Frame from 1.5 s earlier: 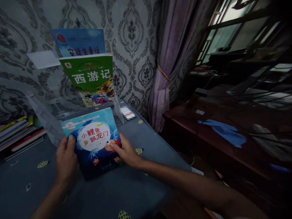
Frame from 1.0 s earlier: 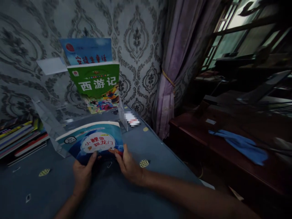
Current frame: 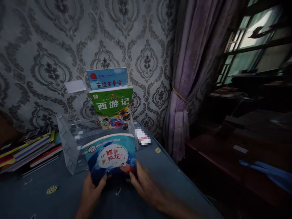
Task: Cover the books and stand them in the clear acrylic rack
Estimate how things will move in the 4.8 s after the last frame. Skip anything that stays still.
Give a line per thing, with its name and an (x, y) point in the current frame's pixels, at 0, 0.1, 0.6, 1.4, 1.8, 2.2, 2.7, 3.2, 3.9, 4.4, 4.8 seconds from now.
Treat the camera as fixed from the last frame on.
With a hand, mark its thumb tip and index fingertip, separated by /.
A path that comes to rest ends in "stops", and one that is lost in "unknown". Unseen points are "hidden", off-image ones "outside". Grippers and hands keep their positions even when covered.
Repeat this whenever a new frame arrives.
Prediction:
blue picture book with orange carp: (112, 158) (114, 146) (111, 87) (113, 103) (112, 108) (113, 108) (113, 108) (114, 108) (114, 109) (113, 108) (114, 106)
left hand: (107, 170)/(104, 165) (108, 158)/(107, 153) (100, 103)/(96, 101) (102, 113)/(97, 108) (101, 111)/(97, 110) (101, 112)/(97, 110) (102, 112)/(97, 111) (101, 112)/(97, 111) (101, 113)/(97, 111) (99, 113)/(97, 110) (91, 124)/(92, 120)
right hand: (130, 173)/(128, 159) (131, 159)/(129, 148) unknown

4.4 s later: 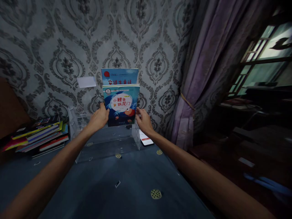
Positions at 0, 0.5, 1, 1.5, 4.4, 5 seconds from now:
left hand: (108, 110)/(105, 107) (100, 119)/(101, 115) unknown
right hand: (137, 115)/(133, 108) (131, 137)/(124, 132) (105, 179)/(95, 185) (104, 177)/(98, 184) unknown

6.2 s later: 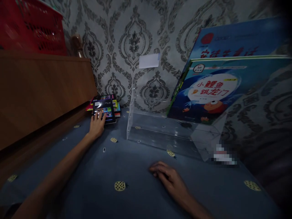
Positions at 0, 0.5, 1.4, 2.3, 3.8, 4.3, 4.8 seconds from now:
black glossy book with colorful pictures: (104, 111) (107, 120) (110, 145) (107, 168) (167, 189) (168, 188) (166, 192)
left hand: (101, 123)/(106, 114) (103, 131)/(109, 123) (101, 160)/(112, 149) (113, 150)/(114, 141) (149, 154)/(155, 156) (166, 159)/(174, 161) (172, 160)/(184, 162)
right hand: (155, 170)/(149, 174) (156, 171)/(148, 173) (157, 171)/(148, 173) (157, 176)/(147, 174) (180, 173)/(172, 164) (180, 173)/(172, 164) (182, 172)/(173, 164)

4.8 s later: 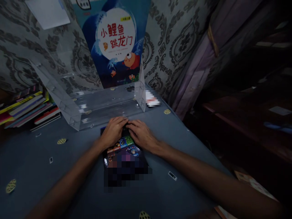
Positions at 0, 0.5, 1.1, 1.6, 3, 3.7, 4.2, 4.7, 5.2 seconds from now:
left hand: (121, 126)/(130, 121) (122, 126)/(131, 122) (96, 136)/(104, 131) (105, 134)/(112, 130) (126, 129)/(132, 125) (127, 132)/(133, 127) (128, 135)/(134, 130) (130, 140)/(137, 134) (133, 148)/(140, 142)
right hand: (130, 130)/(123, 128) (130, 130)/(124, 130) (127, 131)/(122, 124) (127, 131)/(122, 124) (131, 135)/(126, 129) (132, 138)/(126, 131) (133, 140)/(128, 133) (136, 145)/(129, 138) (141, 154)/(133, 147)

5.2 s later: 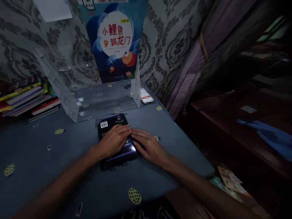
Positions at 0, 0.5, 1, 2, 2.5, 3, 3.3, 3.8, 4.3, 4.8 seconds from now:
black glossy book with colorful pictures: (117, 139) (116, 140) (116, 139) (115, 133) (114, 134) stops
left hand: (127, 137)/(134, 132) (130, 144)/(136, 139) (135, 160)/(138, 143) (133, 151)/(138, 141) (131, 154)/(138, 148) (123, 157)/(131, 150) (99, 164)/(107, 159) (110, 166)/(119, 157) (131, 160)/(136, 151) (122, 163)/(129, 154)
right hand: (134, 142)/(127, 135) (137, 150)/(130, 143) (137, 161)/(132, 150) (136, 148)/(137, 150) (137, 148)/(130, 140) (136, 150)/(130, 143) (136, 150)/(131, 146) (139, 149)/(130, 144) (141, 149)/(130, 145) (140, 159)/(130, 149)

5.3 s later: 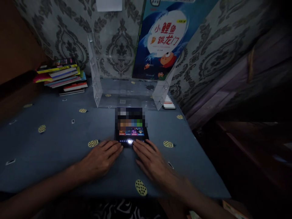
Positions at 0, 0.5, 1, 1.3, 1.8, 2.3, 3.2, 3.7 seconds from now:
black glossy book with colorful pictures: (131, 127) (131, 126) (132, 127) (132, 129) (134, 137) (133, 139) (133, 149) (133, 168)
left hand: (115, 155)/(125, 148) (113, 153)/(121, 148) (113, 151)/(122, 145) (112, 155)/(123, 149) (120, 146)/(128, 140) (122, 139)/(125, 120) (121, 144)/(125, 126) (120, 159)/(127, 139)
right hand: (137, 158)/(129, 147) (121, 143)/(112, 137) (119, 118)/(113, 114) (118, 120)/(112, 114) (119, 126)/(112, 120) (131, 121)/(126, 114) (142, 152)/(138, 135) (152, 207)/(141, 173)

